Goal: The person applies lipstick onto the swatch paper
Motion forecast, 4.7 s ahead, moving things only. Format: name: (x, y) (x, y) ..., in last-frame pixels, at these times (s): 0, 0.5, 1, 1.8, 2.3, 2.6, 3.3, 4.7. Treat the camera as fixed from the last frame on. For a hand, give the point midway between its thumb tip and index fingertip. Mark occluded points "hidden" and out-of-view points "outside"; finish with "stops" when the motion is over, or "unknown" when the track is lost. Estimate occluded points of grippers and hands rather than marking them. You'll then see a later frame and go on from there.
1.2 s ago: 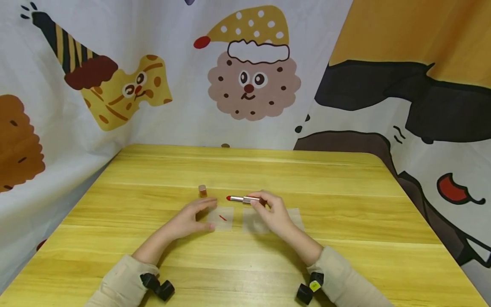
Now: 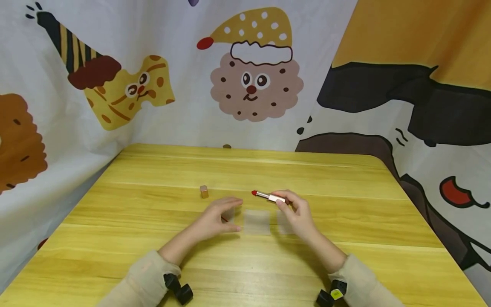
red lipstick in a gold tube: (270, 197) (281, 200) (286, 201) (282, 204) (278, 209) (275, 209) (268, 213) (266, 216)
left hand: (243, 216) (251, 219) stops
right hand: (275, 199) (286, 201) (292, 204) (288, 206) (283, 209) (279, 210) (272, 213) (268, 217)

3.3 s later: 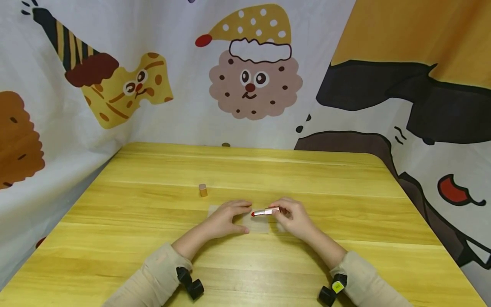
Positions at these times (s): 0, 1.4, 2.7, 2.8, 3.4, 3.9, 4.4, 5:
red lipstick in a gold tube: (267, 211) (265, 214) (272, 216) (272, 216) (275, 211) (279, 205) (284, 201) (299, 200)
right hand: (271, 211) (267, 216) (276, 217) (276, 217) (280, 211) (285, 206) (289, 203) (305, 203)

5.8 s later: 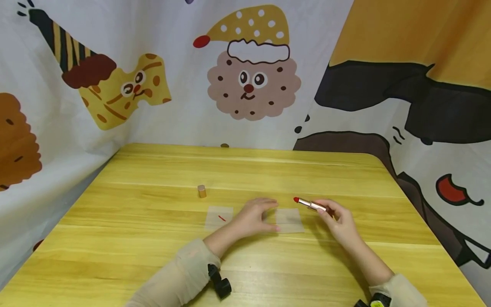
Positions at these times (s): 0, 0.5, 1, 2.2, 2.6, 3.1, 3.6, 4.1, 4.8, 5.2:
red lipstick in a gold tube: (312, 205) (317, 210) (313, 213) (305, 218) (303, 219) (303, 218) (304, 219) (307, 220) (308, 220) (311, 217)
right hand: (318, 207) (323, 212) (319, 215) (311, 220) (308, 220) (307, 219) (309, 219) (312, 222) (313, 221) (315, 218)

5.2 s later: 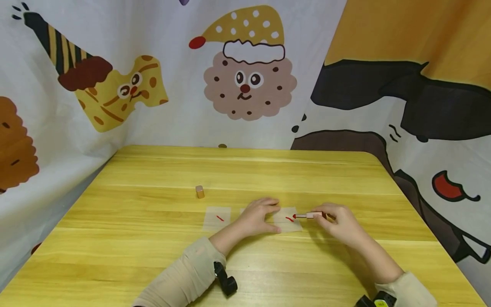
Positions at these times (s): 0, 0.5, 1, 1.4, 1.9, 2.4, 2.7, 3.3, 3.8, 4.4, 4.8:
red lipstick in a gold tube: (308, 216) (310, 210) (311, 205) (310, 200) (308, 192) (305, 188) (300, 187) (288, 187) (281, 185) (275, 187) (274, 188)
left hand: (282, 220) (282, 220) (283, 220) (281, 215) (279, 198) (277, 189) (277, 185) (274, 180) stops
right hand: (313, 216) (317, 211) (318, 208) (316, 203) (313, 195) (310, 192) (306, 190) (293, 190) (285, 187) (279, 189) (279, 190)

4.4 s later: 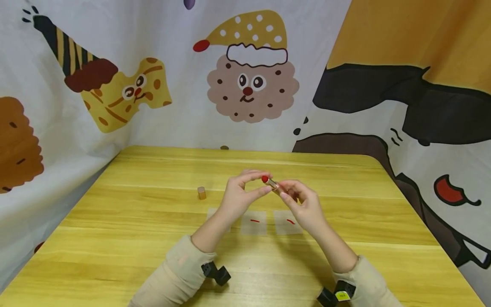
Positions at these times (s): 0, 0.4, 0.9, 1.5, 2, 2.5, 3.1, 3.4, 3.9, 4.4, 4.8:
right hand: (281, 190) (280, 192) (279, 194) stops

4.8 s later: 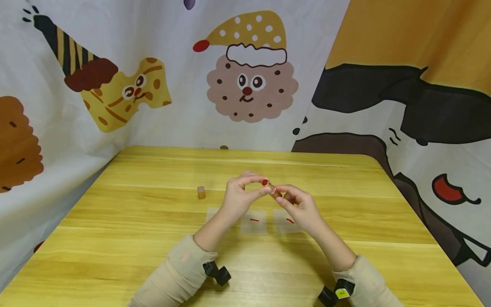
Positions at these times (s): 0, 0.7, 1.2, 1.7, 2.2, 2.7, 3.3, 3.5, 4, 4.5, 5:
left hand: (272, 186) (272, 187) (273, 187) (273, 187) (271, 185) (272, 187) (272, 187) (272, 188) (273, 187) (265, 180) (242, 165)

